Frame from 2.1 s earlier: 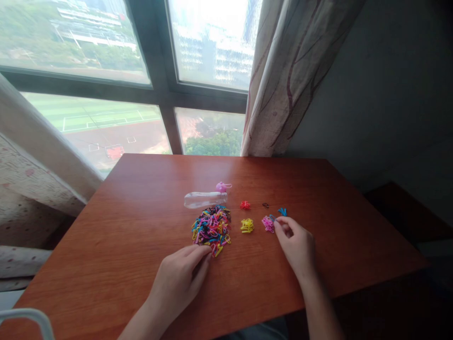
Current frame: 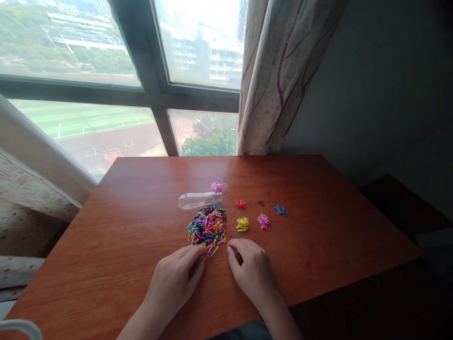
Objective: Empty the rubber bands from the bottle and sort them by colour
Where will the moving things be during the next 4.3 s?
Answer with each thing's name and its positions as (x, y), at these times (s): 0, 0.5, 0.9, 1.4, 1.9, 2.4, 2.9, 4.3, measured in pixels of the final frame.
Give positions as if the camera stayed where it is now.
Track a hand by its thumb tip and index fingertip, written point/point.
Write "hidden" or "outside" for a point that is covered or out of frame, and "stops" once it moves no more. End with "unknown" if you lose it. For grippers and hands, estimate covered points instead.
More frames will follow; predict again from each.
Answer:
pink rubber band: hidden (216, 257) (252, 230) (262, 224) hidden hidden hidden hidden
left hand: (201, 258)/(207, 254) (207, 263)/(214, 261) (203, 260)/(211, 257) (203, 260)/(209, 259) (206, 260)/(207, 260) (200, 256)/(204, 253) (203, 249)/(206, 246) (213, 244)/(216, 243)
right hand: (233, 248)/(227, 252) (222, 259)/(217, 260) (258, 233)/(253, 229) (264, 228)/(262, 221) (241, 246)/(234, 242) (240, 246)/(234, 244) stops

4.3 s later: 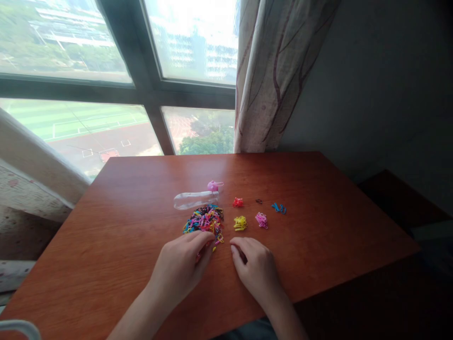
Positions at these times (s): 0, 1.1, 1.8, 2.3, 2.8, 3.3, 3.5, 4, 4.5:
yellow rubber band: (214, 248) (214, 248) (211, 254) (234, 240) (243, 225) (241, 231) stops
left hand: (210, 244)/(213, 243) (200, 264)/(207, 262) (203, 262)/(207, 257) (202, 262)/(207, 258) (201, 262)/(207, 259) (201, 262)/(207, 258) (201, 262)/(207, 258) (201, 262)/(207, 258) (212, 256)/(214, 255)
right hand: (236, 247)/(229, 247) (221, 252)/(215, 253) (221, 254)/(217, 258) (242, 241)/(239, 245) (249, 226)/(247, 228) (250, 230)/(247, 231) (253, 234)/(249, 237) (252, 236)/(244, 235) (240, 244)/(233, 248)

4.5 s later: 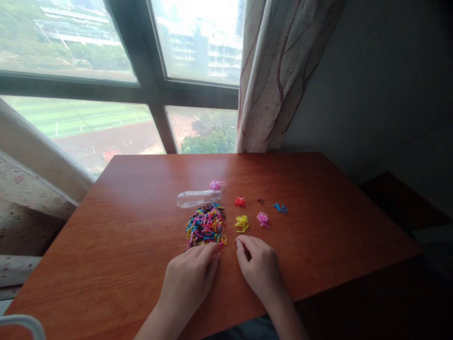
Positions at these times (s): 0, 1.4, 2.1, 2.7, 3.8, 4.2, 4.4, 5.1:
red rubber band: (221, 245) (241, 200) hidden hidden hidden hidden hidden hidden
pink rubber band: hidden hidden hidden hidden hidden (218, 245) (220, 246) (259, 223)
left hand: (214, 254)/(216, 253) (237, 199)/(234, 202) (213, 241)/(215, 242) (208, 262)/(216, 261) stops
right hand: (241, 243)/(234, 246) (241, 246)/(233, 248) (239, 246)/(233, 248) (227, 246)/(222, 247) (226, 249)/(222, 250) (226, 250)/(221, 250) (228, 248)/(222, 248) (264, 229)/(260, 229)

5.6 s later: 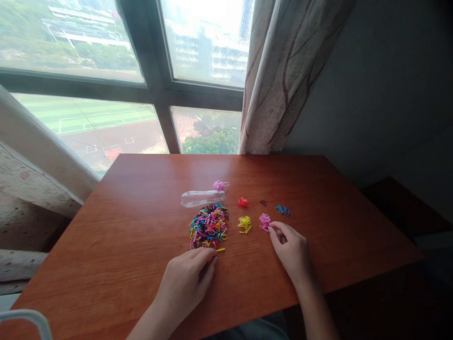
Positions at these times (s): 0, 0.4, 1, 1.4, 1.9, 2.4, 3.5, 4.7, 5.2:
yellow rubber band: (221, 249) (221, 249) (223, 248) (240, 229) (241, 224) hidden hidden hidden hidden
red rubber band: hidden hidden hidden hidden hidden hidden (216, 248) (244, 204) (244, 204)
left hand: (212, 261)/(216, 260) (211, 259)/(217, 256) (217, 251)/(219, 253) (233, 233)/(233, 237) (234, 229)/(233, 235) (201, 257)/(205, 253) (204, 256)/(209, 253) (205, 258)/(210, 256) (205, 258)/(210, 256)
right hand: (272, 230)/(269, 228) (245, 245)/(241, 248) (244, 246)/(239, 247) (244, 246)/(239, 251) (244, 247)/(239, 252) (242, 247)/(239, 251) (224, 250)/(220, 254) (249, 206)/(246, 208) (249, 206)/(246, 207)

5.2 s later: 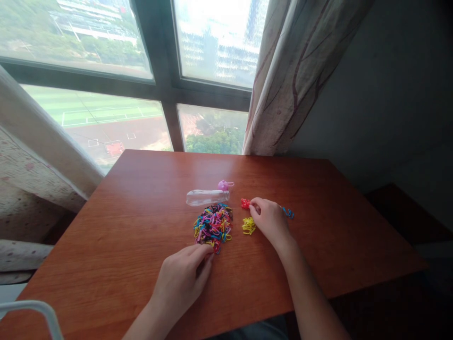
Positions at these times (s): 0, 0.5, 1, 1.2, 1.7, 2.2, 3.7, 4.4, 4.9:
coral rubber band: hidden hidden (215, 246) (215, 246) (215, 245) (241, 205) hidden hidden hidden
yellow rubber band: (229, 238) (229, 238) (229, 238) (229, 238) (229, 238) (229, 238) (227, 239) (249, 232) (247, 233)
left hand: (208, 257)/(213, 256) (208, 257)/(213, 254) (210, 255)/(214, 251) (212, 254)/(215, 251) (208, 254)/(213, 250) (235, 211)/(234, 214) (209, 261)/(217, 257) (208, 259)/(215, 257) (208, 258)/(214, 255)
right hand: (253, 207)/(250, 208) (244, 235)/(240, 238) (235, 251)/(232, 255) (235, 251)/(231, 255) (234, 251)/(230, 255) (234, 251)/(230, 254) (234, 243)/(230, 246) (254, 235)/(251, 234) (238, 249)/(233, 251)

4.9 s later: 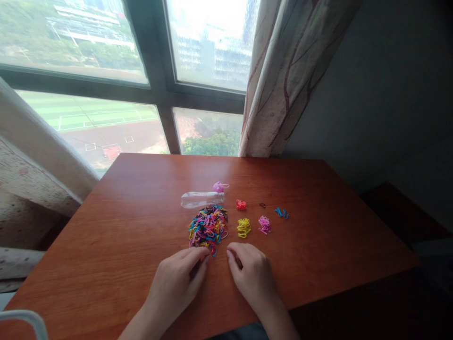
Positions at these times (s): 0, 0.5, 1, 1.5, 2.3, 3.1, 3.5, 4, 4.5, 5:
blue rubber band: (214, 254) (214, 252) (213, 252) (232, 242) (283, 216) stops
left hand: (203, 260)/(209, 257) (204, 259)/(210, 257) (204, 259)/(210, 255) (204, 260)/(209, 256) (204, 261)/(208, 260) (203, 260)/(210, 257) (206, 258)/(210, 255) (204, 256)/(208, 253) (204, 257)/(208, 255) (200, 254)/(203, 248)
right hand: (233, 251)/(228, 253) (221, 255)/(216, 257) (220, 256)/(216, 256) (240, 247)/(236, 246) (286, 218)/(285, 217) (268, 235)/(263, 234) (229, 254)/(222, 256) (216, 262)/(213, 258) (217, 257)/(213, 257) (223, 251)/(218, 252)

